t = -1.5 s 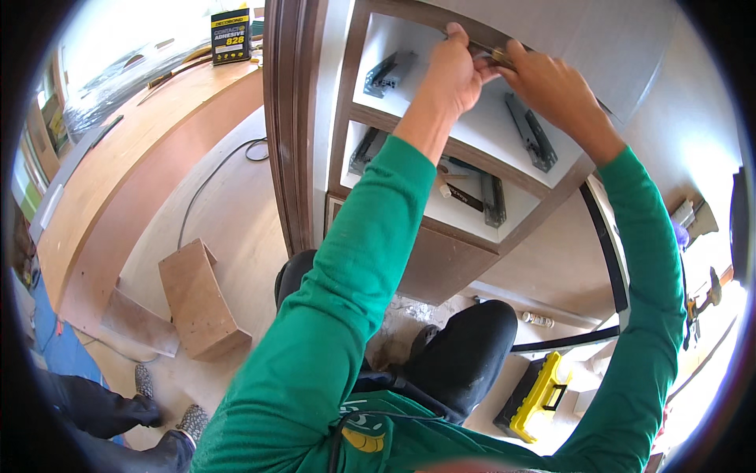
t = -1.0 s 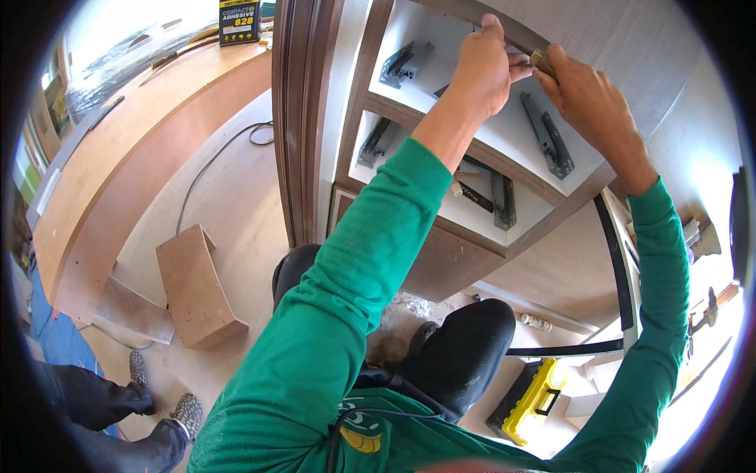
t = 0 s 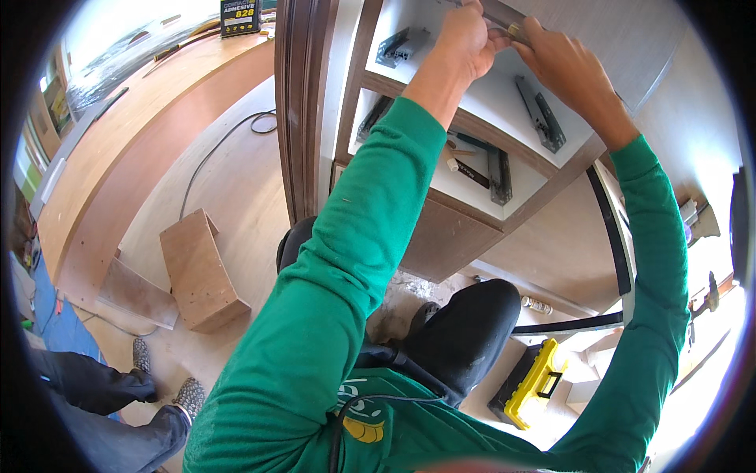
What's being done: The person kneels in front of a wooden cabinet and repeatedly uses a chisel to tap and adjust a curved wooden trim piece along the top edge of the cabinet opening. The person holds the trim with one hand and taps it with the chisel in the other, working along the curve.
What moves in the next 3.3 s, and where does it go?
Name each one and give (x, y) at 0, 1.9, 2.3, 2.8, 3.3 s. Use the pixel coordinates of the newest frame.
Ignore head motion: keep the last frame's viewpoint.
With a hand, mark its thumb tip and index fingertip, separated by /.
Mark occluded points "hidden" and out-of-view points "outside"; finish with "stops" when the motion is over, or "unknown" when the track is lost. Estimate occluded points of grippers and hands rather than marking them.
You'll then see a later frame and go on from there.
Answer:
chisel with flat steel blade and yellowish handle: (508, 30) (489, 25) (514, 35) (555, 86) (514, 106)
left hand: outside/(493, 7) outside/(476, 0) (483, 4)/(506, 26) (338, 69)/(362, 91) (317, 89)/(339, 98)
right hand: (519, 43)/(532, 34) (502, 38)/(516, 29) (524, 48)/(538, 40) (566, 109)/(578, 90) (531, 135)/(536, 104)

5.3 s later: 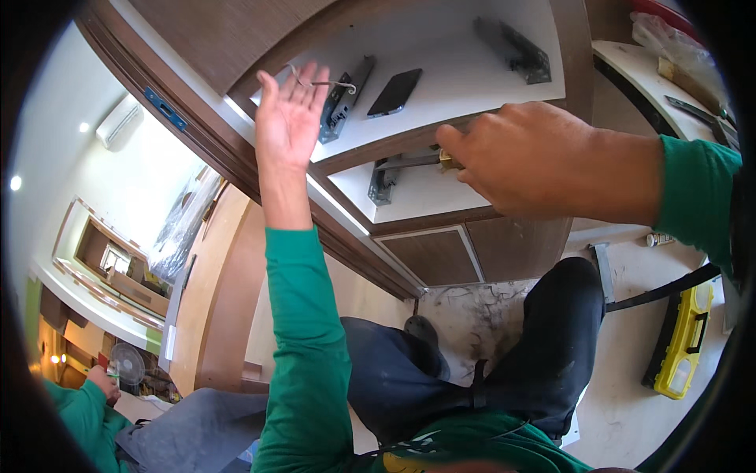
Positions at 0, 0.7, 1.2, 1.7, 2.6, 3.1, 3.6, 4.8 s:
chisel with flat steel blade and yellowish handle: (435, 158) (444, 91) (352, 41) (339, 30) (332, 42) (331, 44) (329, 44) (327, 49)
thin curled strip of edge trim: (324, 83) (316, 94) (286, 106) (295, 84) (323, 82) (327, 71) (325, 67) (319, 65)
left hand: (263, 73)/(301, 69) (288, 65)/(302, 64) (295, 82)/(319, 86) (290, 63)/(346, 56) (296, 42)/(317, 34) stops
right hand: (494, 173)/(476, 143) (467, 114)/(466, 88) (388, 45)/(335, 25) (358, 31)/(339, 17) (383, 24)/(313, 30) (373, 27)/(306, 33) (370, 23)/(306, 32) (354, 34)/(303, 32)

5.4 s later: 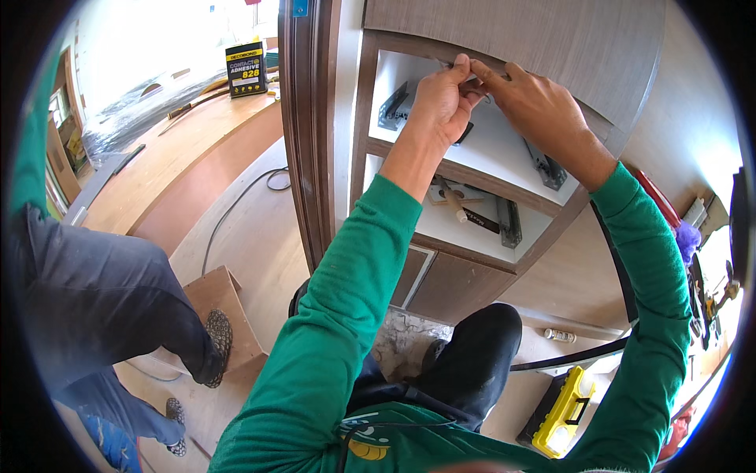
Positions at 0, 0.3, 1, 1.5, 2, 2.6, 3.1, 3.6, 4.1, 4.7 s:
chisel with flat steel blade and yellowish handle: (476, 77) (467, 71) (463, 70) (462, 71) (468, 72) (467, 72) (455, 68) stops
thin curled strip of edge trim: (476, 93) (471, 95) (461, 98) (459, 100) hidden hidden hidden (451, 94) (457, 98) (461, 95)
left hand: (461, 52)/(472, 63) (445, 46)/(458, 58) (444, 53)/(460, 61) (447, 53)/(462, 60) (455, 55)/(470, 64) (448, 48)/(468, 61) (443, 49)/(460, 60) (433, 44)/(449, 55) (438, 48)/(451, 58) (438, 52)/(455, 60)
right hand: (504, 96)/(480, 63) (497, 92)/(472, 58) (492, 89)/(468, 58) (492, 90)/(465, 58) (496, 93)/(469, 60) (489, 88)/(461, 56) stops

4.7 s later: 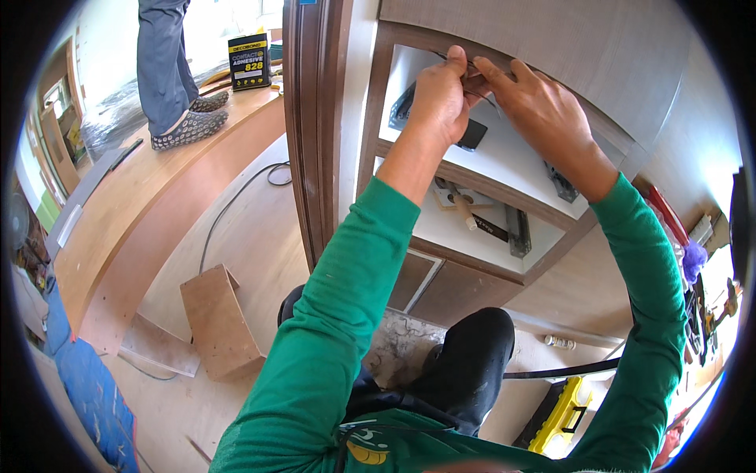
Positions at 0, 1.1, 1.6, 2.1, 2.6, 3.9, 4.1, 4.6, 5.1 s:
chisel with flat steel blade and yellowish handle: (475, 70) (477, 72) (470, 71) (471, 71) (476, 71) (463, 70) (457, 67) (460, 67) (466, 70)
left hand: (458, 51)/(476, 60) (461, 49)/(480, 64) (454, 47)/(470, 58) (456, 46)/(474, 60) (464, 47)/(473, 60) (448, 44)/(460, 55) (447, 43)/(456, 54) (442, 43)/(454, 52) (448, 44)/(460, 56)
right hand: (508, 94)/(483, 56) (508, 98)/(488, 61) (497, 93)/(478, 58) (501, 94)/(481, 58) (503, 93)/(482, 59) (490, 88)/(472, 54) (485, 83)/(466, 51) (490, 84)/(471, 54) (496, 92)/(476, 58)

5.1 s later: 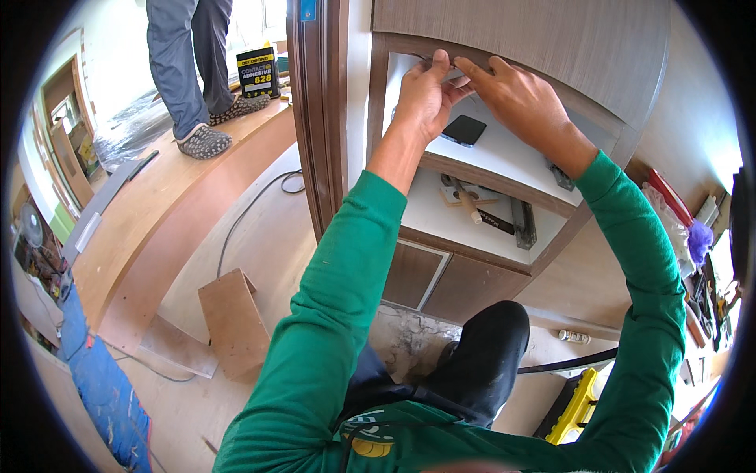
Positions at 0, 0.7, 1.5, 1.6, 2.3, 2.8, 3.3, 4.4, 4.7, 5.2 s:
chisel with flat steel blade and yellowish handle: (457, 71) (445, 65) (439, 62) (440, 61) (436, 63) (430, 63) (425, 64) (533, 239) (512, 259) (508, 276)
left hand: (438, 48)/(451, 58) (425, 43)/(437, 51) (422, 44)/(427, 49) (422, 44)/(428, 49) (418, 44)/(430, 52) (411, 42)/(422, 50) (410, 42)/(426, 54) (347, 43)/(386, 53) (357, 43)/(412, 53) (388, 83)/(367, 63)
right hand: (486, 89)/(465, 59) (476, 79)/(451, 51) (468, 78)/(445, 51) (470, 78)/(446, 50) (468, 78)/(444, 52) (459, 79)/(438, 50) (456, 79)/(435, 52) (535, 246)/(529, 225) (512, 273)/(511, 254) (509, 283)/(505, 268)

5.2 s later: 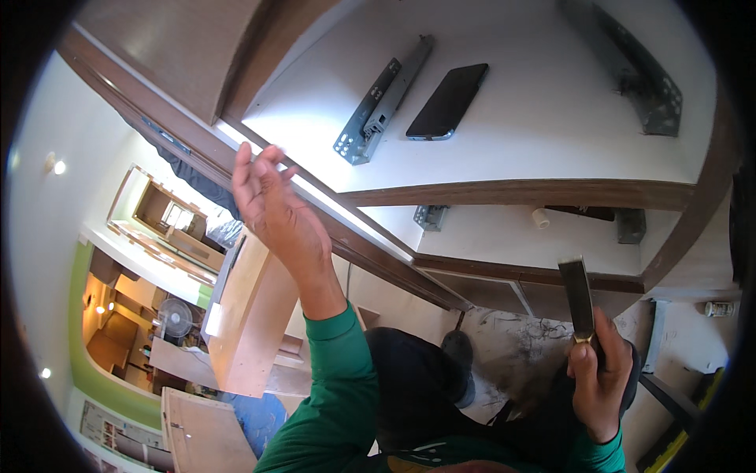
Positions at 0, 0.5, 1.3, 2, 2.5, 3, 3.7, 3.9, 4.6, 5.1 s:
chisel with flat steel blade and yellowish handle: (582, 326) (530, 375) (513, 369) (544, 367) hidden outside outside outside outside outside
left hand: (258, 165)/(248, 145) (324, 173)/(297, 148) (325, 175)/(305, 152) (288, 76)/(251, 86) (296, 76)/(313, 47) (271, 87)/(382, 27) (299, 47)/outside (299, 42)/outside (332, 10)/(405, 12) (325, 9)/(395, 5)
right hand: (578, 344)/(584, 306) (539, 379)/(539, 346) (531, 390)/(526, 353) (545, 393)/(558, 362) unknown

